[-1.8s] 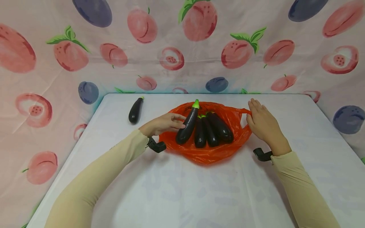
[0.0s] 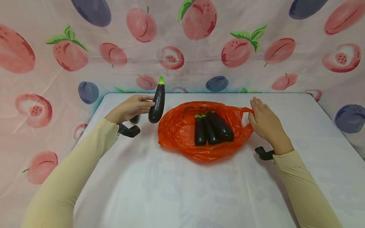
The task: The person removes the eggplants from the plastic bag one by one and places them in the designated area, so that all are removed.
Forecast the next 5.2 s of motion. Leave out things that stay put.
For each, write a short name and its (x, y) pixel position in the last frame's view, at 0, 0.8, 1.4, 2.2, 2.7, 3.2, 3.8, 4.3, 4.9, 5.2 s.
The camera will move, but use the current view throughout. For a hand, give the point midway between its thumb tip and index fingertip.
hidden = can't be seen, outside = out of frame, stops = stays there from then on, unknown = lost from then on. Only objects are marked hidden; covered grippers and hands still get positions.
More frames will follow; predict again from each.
dark purple eggplant: (157, 102) (144, 97) (134, 98) (125, 100) (123, 100) (122, 100) (122, 101) (122, 104) (121, 107) (121, 108)
left hand: (157, 102) (143, 96) (133, 97) (125, 100) (123, 100) (122, 100) (123, 102) (122, 103) (121, 107) (121, 108)

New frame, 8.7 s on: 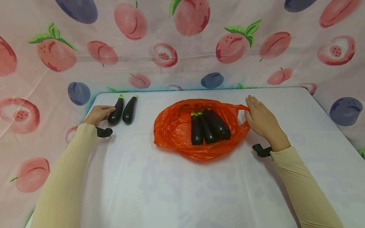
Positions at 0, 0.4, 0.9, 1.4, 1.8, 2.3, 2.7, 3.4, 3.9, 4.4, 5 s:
left hand: (116, 108) (116, 107) (116, 107) (115, 108) (115, 108) (116, 108) (115, 107) (109, 105) (107, 103) (111, 99) (124, 97)

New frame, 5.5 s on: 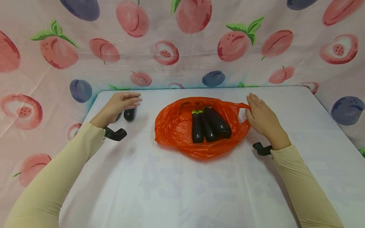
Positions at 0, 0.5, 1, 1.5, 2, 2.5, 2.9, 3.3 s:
left hand: (141, 97) (155, 102) (169, 107) (177, 109) (185, 113) (190, 116) (191, 118) (193, 122)

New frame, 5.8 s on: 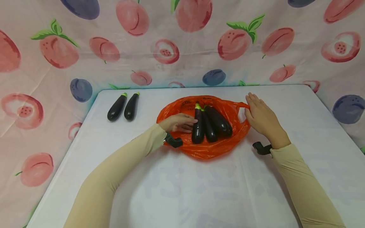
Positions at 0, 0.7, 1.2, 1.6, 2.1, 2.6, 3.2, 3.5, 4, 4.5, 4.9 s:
dark purple eggplant: (198, 125) (198, 124) (198, 120) (197, 116) (192, 109) (178, 102) (165, 98) (159, 97) (151, 97) (146, 98) (145, 99)
left hand: (198, 121) (197, 120) (197, 115) (195, 111) (190, 105) (176, 98) (162, 94) (156, 93) (148, 94) (145, 94) (144, 96)

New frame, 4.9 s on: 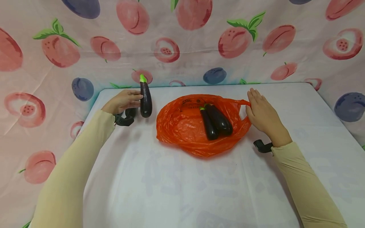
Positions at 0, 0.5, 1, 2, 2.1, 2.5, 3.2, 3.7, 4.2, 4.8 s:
dark purple eggplant: (145, 98) (144, 99) (145, 99) (147, 100) (147, 101) (148, 101) (152, 103) (158, 102) (165, 100) (166, 99)
left hand: (145, 94) (143, 96) (144, 96) (147, 97) (147, 97) (147, 97) (149, 99) (152, 99) (160, 99) (165, 100)

